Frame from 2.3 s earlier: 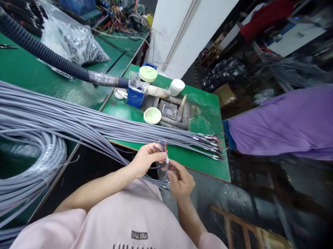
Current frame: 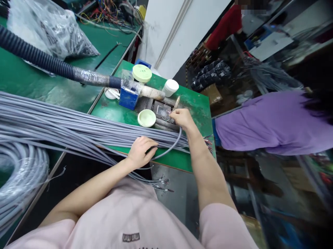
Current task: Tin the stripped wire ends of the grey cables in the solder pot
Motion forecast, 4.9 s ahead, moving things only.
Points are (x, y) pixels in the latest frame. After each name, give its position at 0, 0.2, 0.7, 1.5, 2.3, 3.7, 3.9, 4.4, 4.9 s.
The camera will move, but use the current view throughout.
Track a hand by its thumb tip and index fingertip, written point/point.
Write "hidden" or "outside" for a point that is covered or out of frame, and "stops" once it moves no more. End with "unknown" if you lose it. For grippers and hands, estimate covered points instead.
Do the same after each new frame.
grey cable with stripped wire ends: (171, 148) (170, 145) (169, 144) (181, 165) (181, 183) (177, 149) hidden hidden hidden
grey cable with stripped wire ends: hidden hidden hidden hidden hidden hidden hidden (189, 177) (167, 170)
left hand: (156, 149)/(159, 146) (156, 148)/(159, 146) (156, 148)/(159, 146) (157, 149)/(159, 147) (156, 149)/(159, 148) (159, 149)/(158, 147) (162, 150)/(159, 150) (168, 170)/(166, 167) (161, 156)/(157, 152)
right hand: (170, 115)/(172, 118) (168, 113)/(170, 117) (166, 113)/(168, 117) (185, 129)/(186, 133) (185, 153)/(186, 158) (168, 191)/(166, 187) (158, 180)/(152, 174) (225, 169)/(210, 164) (169, 177)/(160, 177)

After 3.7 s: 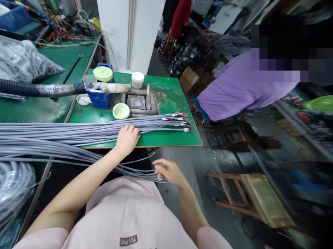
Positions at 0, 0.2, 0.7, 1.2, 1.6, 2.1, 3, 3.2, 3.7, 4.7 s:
grey cable with stripped wire ends: hidden hidden (159, 145) (143, 146) (134, 146) (131, 147) (141, 161) (139, 164) (140, 155) (146, 138)
left hand: (139, 135)/(138, 133) (140, 134)/(138, 135) (142, 146)/(142, 145) (129, 134)/(128, 134) (124, 129)/(121, 132) (123, 131)/(120, 131) (136, 149)/(139, 152) (138, 151)/(138, 154) (119, 135)/(119, 134) (111, 134)/(113, 133)
right hand: (155, 166)/(154, 165) (139, 158)/(136, 156) (180, 127)/(172, 127) (144, 151)/(139, 155) (138, 153)/(135, 158) (135, 153)/(134, 160) (137, 146)/(131, 148) (137, 146)/(134, 147) (129, 127)/(131, 132) (124, 106)/(127, 110)

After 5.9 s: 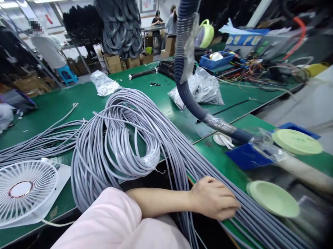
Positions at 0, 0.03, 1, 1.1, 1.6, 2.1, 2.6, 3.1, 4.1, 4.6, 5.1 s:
left hand: (237, 209)/(236, 205) (238, 209)/(236, 205) outside outside outside outside outside outside outside outside outside

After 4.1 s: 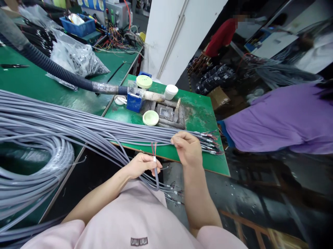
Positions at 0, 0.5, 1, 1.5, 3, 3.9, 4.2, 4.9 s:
grey cable with stripped wire ends: (157, 178) (159, 175) (186, 163) (173, 127) hidden (184, 134) (180, 179) (168, 174)
left hand: (158, 165)/(161, 167) (158, 160)/(160, 161) (158, 164)/(163, 158) (147, 145)/(151, 141) (148, 145)/(152, 142) (157, 168)/(164, 166) (162, 155)/(165, 152) (165, 160)/(163, 161)
right hand: (171, 139)/(173, 142) (161, 145)/(159, 149) (177, 136)/(174, 128) (168, 105)/(166, 107) unknown

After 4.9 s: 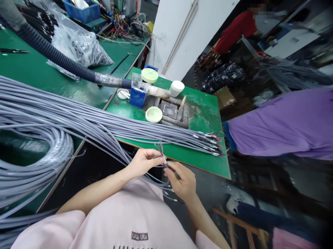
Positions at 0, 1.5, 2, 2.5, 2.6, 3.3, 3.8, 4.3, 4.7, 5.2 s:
grey cable with stripped wire ends: (169, 173) (170, 176) (173, 144) hidden hidden hidden hidden hidden hidden hidden
grey cable with stripped wire ends: hidden hidden hidden (195, 155) (193, 171) (169, 172) (170, 172) (170, 172) (169, 171) (169, 174)
left hand: (167, 159)/(164, 160) (170, 157)/(166, 168) (161, 147)/(159, 145) (166, 148)/(165, 148) (168, 153)/(169, 150) (163, 145)/(160, 147) (164, 146)/(160, 147) (165, 146)/(165, 145) stops
right hand: (166, 168)/(162, 165) (170, 173)/(166, 172) (162, 176)/(157, 175) (233, 154)/(220, 148) (211, 157)/(200, 155) (169, 163)/(161, 165) stops

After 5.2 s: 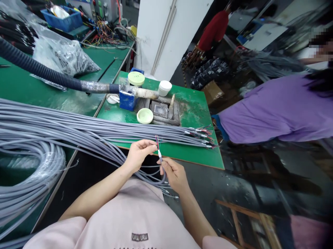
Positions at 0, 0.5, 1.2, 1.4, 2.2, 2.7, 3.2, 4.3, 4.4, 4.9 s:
grey cable with stripped wire ends: (164, 173) (163, 171) (164, 173) (162, 172) (163, 175) (164, 174) (173, 172) (166, 144) stops
left hand: (158, 146)/(157, 145) (159, 147)/(156, 145) (162, 150)/(158, 148) (161, 150)/(155, 148) (154, 149)/(151, 152) (155, 147)/(151, 150) (139, 135)/(137, 140) (133, 132)/(135, 133) stops
right hand: (163, 161)/(157, 165) (163, 161)/(158, 166) (161, 161)/(158, 168) (160, 161)/(156, 167) (158, 154)/(152, 153) (160, 151)/(155, 153) (167, 138)/(167, 145) (151, 111)/(152, 114) (157, 109)/(158, 113) (165, 110)/(165, 112)

